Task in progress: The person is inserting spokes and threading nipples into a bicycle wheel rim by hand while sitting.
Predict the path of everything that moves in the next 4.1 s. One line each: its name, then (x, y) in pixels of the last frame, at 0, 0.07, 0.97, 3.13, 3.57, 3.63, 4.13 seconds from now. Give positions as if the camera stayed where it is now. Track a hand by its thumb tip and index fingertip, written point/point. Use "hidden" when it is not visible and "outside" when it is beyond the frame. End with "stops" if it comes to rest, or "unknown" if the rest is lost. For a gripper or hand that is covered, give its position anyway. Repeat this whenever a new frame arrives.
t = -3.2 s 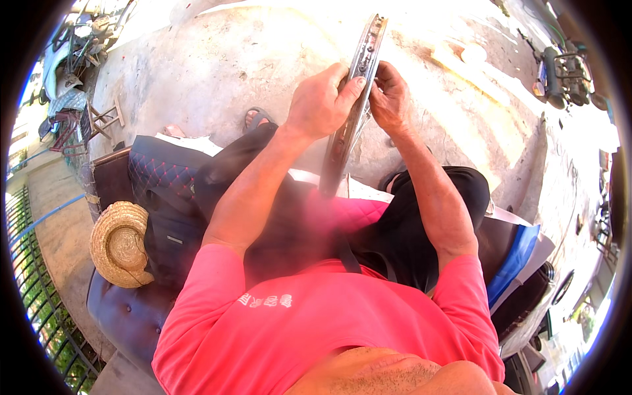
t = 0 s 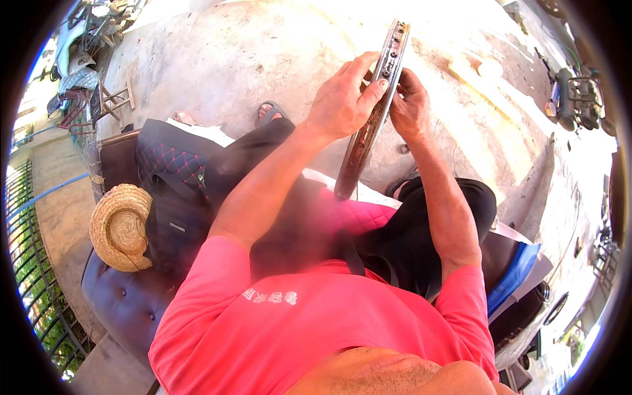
left hand: (382, 83)/(377, 57) (382, 85)/(377, 59) (374, 74)/(372, 50) (373, 74)/(370, 50) (366, 74)/(365, 51) (368, 74)/(366, 52) (363, 103)/(360, 99)
right hand: (383, 81)/(384, 73) (383, 81)/(384, 73) (375, 96)/(372, 86) (375, 97)/(371, 86) (370, 100)/(369, 91) (371, 100)/(370, 91) (380, 91)/(378, 81)

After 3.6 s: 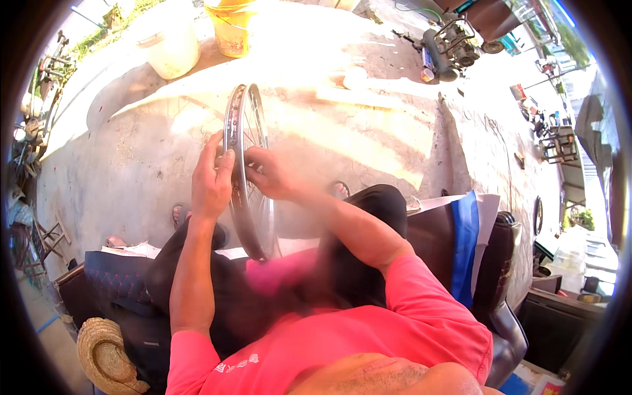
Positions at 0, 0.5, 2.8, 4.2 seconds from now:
left hand: (229, 153)/(223, 133) (237, 178)/(236, 175) (225, 148)/(221, 133) (226, 150)/(220, 134)
right hand: (243, 171)/(240, 164) (247, 160)/(243, 152) (236, 155)/(234, 149) (233, 157)/(233, 149)

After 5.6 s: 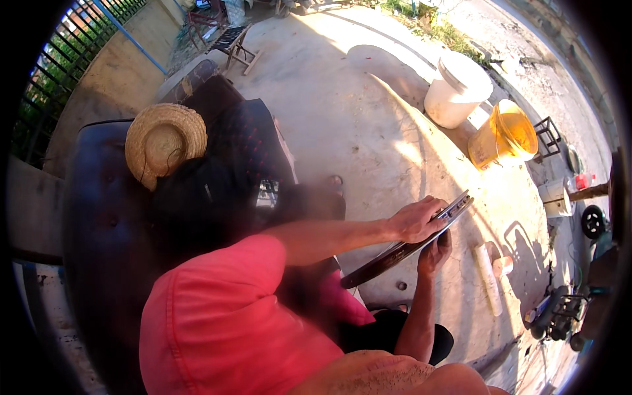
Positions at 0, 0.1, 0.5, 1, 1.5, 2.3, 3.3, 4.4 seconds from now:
right hand: (433, 229)/(435, 220) (432, 229)/(435, 220) (433, 227)/(432, 218) (427, 224)/(427, 219) (417, 237)/(422, 228) stops

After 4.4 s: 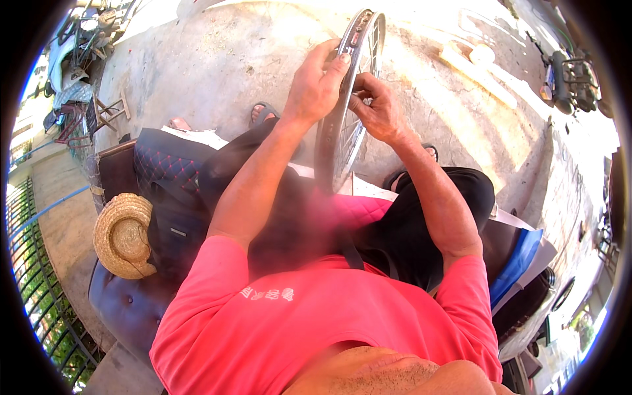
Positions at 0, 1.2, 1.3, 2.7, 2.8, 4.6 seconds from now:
silver spoked bicycle wheel rim: (348, 104) (375, 92) (371, 94) (354, 102) stops
left hand: (344, 56)/(338, 44) (370, 92)/(358, 97) (370, 86)/(357, 97) (356, 78)/(354, 88) stops
right hand: (344, 96)/(341, 86) (403, 48)/(397, 41) (403, 47)/(397, 38) (371, 55)/(368, 56) stops

